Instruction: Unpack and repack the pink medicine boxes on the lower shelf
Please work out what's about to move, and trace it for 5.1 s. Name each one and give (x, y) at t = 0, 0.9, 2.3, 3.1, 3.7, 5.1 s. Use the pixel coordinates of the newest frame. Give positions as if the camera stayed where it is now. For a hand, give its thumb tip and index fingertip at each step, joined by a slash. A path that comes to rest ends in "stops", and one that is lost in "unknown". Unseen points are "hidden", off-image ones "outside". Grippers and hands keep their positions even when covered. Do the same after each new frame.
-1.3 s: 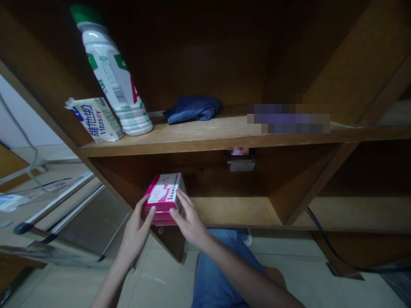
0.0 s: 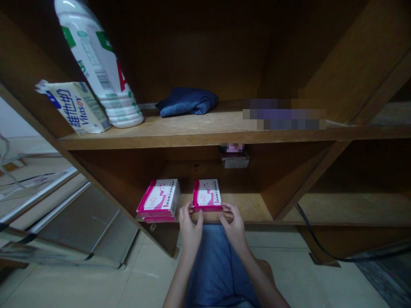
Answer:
tray of dark brown vials: hidden hidden hidden (215, 214) (225, 224) (231, 192)
left hand: (199, 210)/(192, 202) (200, 224)/(194, 214) (204, 196)/(196, 186) (207, 190)/(197, 181) (199, 189)/(193, 180) (197, 190)/(196, 184)
right hand: (220, 212)/(221, 204) (214, 226)/(209, 219) (219, 207)/(219, 205) (219, 208)/(221, 204) (235, 225)/(232, 219) (220, 206)/(215, 201)

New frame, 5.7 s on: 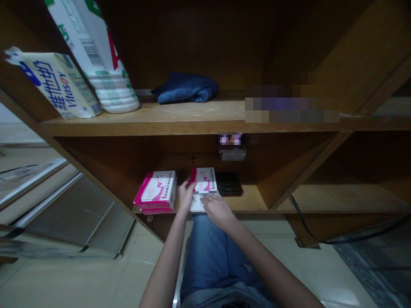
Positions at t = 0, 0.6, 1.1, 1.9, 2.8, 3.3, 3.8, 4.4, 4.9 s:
pink and white medicine box: (204, 181) (205, 181) (207, 185) (204, 179) (203, 178) (198, 187) stops
pink and white medicine box: (157, 188) (157, 188) (157, 188) (157, 188) (157, 188) (158, 188) (165, 185) (202, 174) (201, 173)
folded white paper leaflet: hidden (205, 191) (215, 199) (207, 191) (246, 179) (244, 174) stops
left hand: (196, 182)/(194, 176) (196, 182)/(195, 179) (195, 183)/(192, 177) (195, 183)/(193, 177) (195, 181)/(189, 173) (147, 187)/(138, 178) (158, 191)/(147, 182) (197, 180)/(194, 177) (190, 183)/(184, 172)
right hand: (205, 206)/(199, 202) (206, 212)/(202, 212) (206, 213)/(201, 209) (201, 206)/(200, 205) (248, 192)/(246, 187) (181, 205)/(182, 187) (170, 202)/(179, 182) (209, 183)/(211, 175) (214, 186)/(215, 178)

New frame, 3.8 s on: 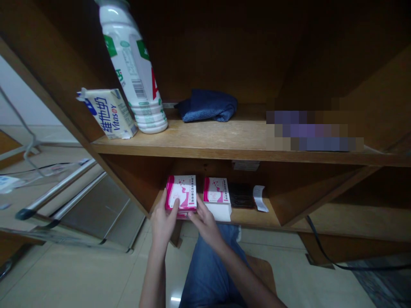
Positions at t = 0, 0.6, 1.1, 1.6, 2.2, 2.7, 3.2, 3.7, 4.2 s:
pink and white medicine box: (182, 192) (216, 184) stops
left hand: (176, 199)/(165, 189) (211, 190)/(208, 187) (205, 193)/(200, 183) (204, 195)/(202, 187) (203, 194)/(200, 186) (202, 199)/(201, 188) (207, 200)/(202, 190) (201, 201)/(201, 192) (205, 196)/(206, 184)
right hand: (188, 212)/(195, 191) (224, 195)/(224, 186) (228, 198)/(229, 190) (229, 200)/(229, 196) (229, 202)/(229, 198) (229, 204)/(228, 200) (227, 211)/(222, 205) (224, 216)/(221, 201) (231, 211)/(227, 204)

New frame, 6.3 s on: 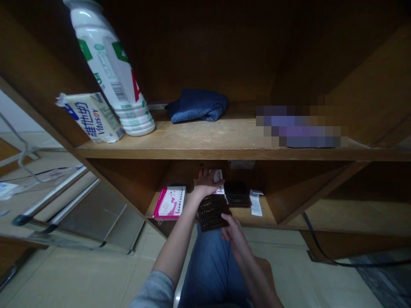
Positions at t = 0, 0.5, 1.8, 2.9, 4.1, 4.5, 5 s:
tray of dark brown vials: (214, 213) (245, 212) (239, 191) stops
folded white paper leaflet: hidden hidden hidden hidden (216, 196) (223, 199) (263, 195)
left hand: (224, 181)/(217, 171) (224, 181)/(216, 171) (222, 177)/(216, 170) (205, 187)/(208, 183) stops
right hand: (221, 213)/(221, 216) (259, 220)/(258, 225) (246, 195)/(252, 192) (203, 195)/(204, 192) (205, 212)/(205, 197) (231, 219)/(221, 213) (263, 213)/(255, 202)

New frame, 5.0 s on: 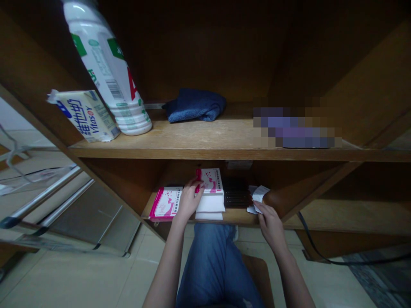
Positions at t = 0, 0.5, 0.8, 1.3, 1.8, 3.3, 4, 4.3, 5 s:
pink and white medicine box: (211, 182) (211, 181) (208, 208) stops
pink and white medicine box: (166, 204) (166, 204) (170, 203) (169, 203) (177, 189) (209, 175) stops
folded white paper leaflet: (259, 195) (254, 201) stops
left hand: (202, 187)/(205, 183) (199, 188)/(199, 181) (166, 199)/(163, 190) (166, 209)/(161, 200) (174, 197)/(165, 187) (198, 185)/(194, 179) (197, 189)/(193, 181) (197, 203)/(194, 191) (197, 185)/(196, 180)
right hand: (260, 213)/(252, 202) (257, 215)/(255, 198) (217, 226)/(212, 216) (173, 240)/(180, 212) (187, 232)/(194, 203) (221, 200)/(221, 189) (221, 205)/(220, 197) (225, 208)/(223, 199) (211, 209)/(208, 198)

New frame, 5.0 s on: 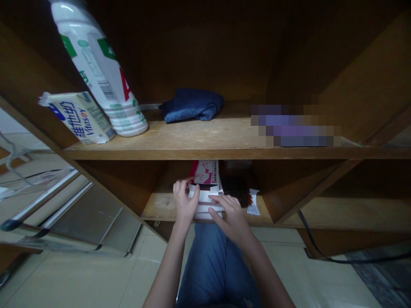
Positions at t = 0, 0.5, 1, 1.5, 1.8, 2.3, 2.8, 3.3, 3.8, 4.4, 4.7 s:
left hand: (195, 185)/(194, 181) (197, 186)/(194, 179) (186, 186)/(181, 177) (192, 188)/(186, 181) (193, 189)/(190, 183) (195, 188)/(192, 181) (198, 182)/(197, 175) (198, 184)/(195, 176) (200, 184)/(198, 177) (194, 182)/(193, 181) (195, 182)/(193, 181)
right hand: (209, 209)/(206, 199) (203, 215)/(203, 194) (221, 210)/(221, 191) (205, 208)/(202, 192) (202, 209)/(205, 188) (204, 207)/(203, 190) (218, 196)/(214, 192) (220, 193)/(214, 189) (223, 192)/(215, 191) (219, 194)/(217, 190) (218, 194)/(217, 191)

